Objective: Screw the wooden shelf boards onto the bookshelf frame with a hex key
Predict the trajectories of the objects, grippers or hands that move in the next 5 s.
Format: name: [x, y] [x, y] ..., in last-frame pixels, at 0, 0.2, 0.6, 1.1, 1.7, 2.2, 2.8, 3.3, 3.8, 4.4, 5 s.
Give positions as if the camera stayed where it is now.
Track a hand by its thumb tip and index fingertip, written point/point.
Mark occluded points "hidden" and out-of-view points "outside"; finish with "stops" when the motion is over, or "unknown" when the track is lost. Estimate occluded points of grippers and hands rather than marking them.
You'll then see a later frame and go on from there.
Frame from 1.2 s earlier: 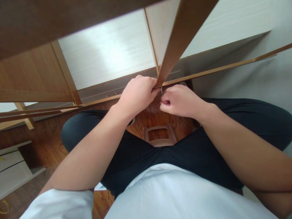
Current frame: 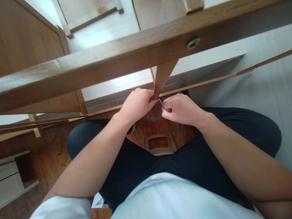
small silver hex key: [162, 103] [161, 104] [161, 99] [161, 100] [160, 96] [159, 98] [157, 95] [157, 98] stops
left hand: [156, 100]/[156, 101] [156, 99]/[156, 101] [151, 97]/[150, 96] [157, 99]/[160, 100] [165, 95]/[160, 94] [163, 92]/[158, 95] [160, 91]/[156, 93] [159, 92]/[157, 94] unknown
right hand: [166, 112]/[173, 114] [165, 112]/[172, 115] [162, 106]/[170, 112] [161, 104]/[167, 112] [159, 97]/[160, 104] [159, 97]/[158, 106] [159, 96]/[159, 103] [158, 98]/[157, 104] [158, 99]/[158, 107] [156, 104]/[161, 106] [155, 103]/[159, 105]

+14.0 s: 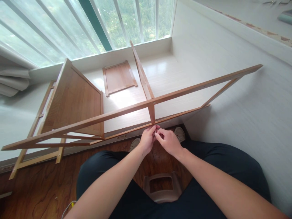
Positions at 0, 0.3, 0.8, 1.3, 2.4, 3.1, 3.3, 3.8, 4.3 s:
left hand: [157, 125]/[159, 128] [157, 125]/[159, 128] [158, 125]/[160, 129] [158, 125]/[160, 129] [159, 127]/[160, 131] [159, 129]/[161, 135] [159, 132]/[161, 137] [159, 128]/[161, 133] [159, 125]/[160, 127]
right hand: [156, 134]/[158, 139] [156, 134]/[158, 139] [156, 134]/[159, 139] [157, 135]/[159, 140] [156, 137]/[159, 143] [156, 139]/[158, 143] [156, 140]/[157, 145] [156, 137]/[157, 142] [158, 134]/[158, 137]

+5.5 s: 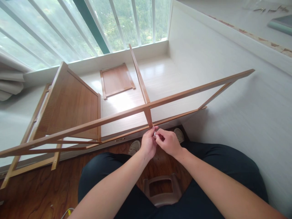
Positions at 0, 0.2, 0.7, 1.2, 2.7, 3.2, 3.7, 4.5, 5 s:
left hand: [155, 126]/[157, 127] [155, 126]/[157, 127] [155, 127]/[156, 127] [155, 127]/[157, 127] [155, 126]/[157, 128] [157, 127]/[158, 129] [158, 131]/[160, 133] [157, 126]/[157, 128] [156, 126]/[157, 127]

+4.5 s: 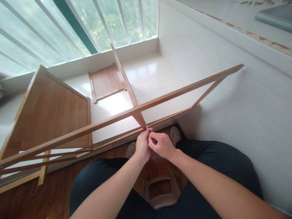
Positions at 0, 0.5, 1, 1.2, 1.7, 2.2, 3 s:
left hand: [150, 129]/[151, 130] [149, 129]/[151, 129] [149, 129]/[150, 129] [148, 129]/[151, 129] [148, 130]/[149, 130] [150, 130]/[151, 131] [150, 135]/[151, 137]

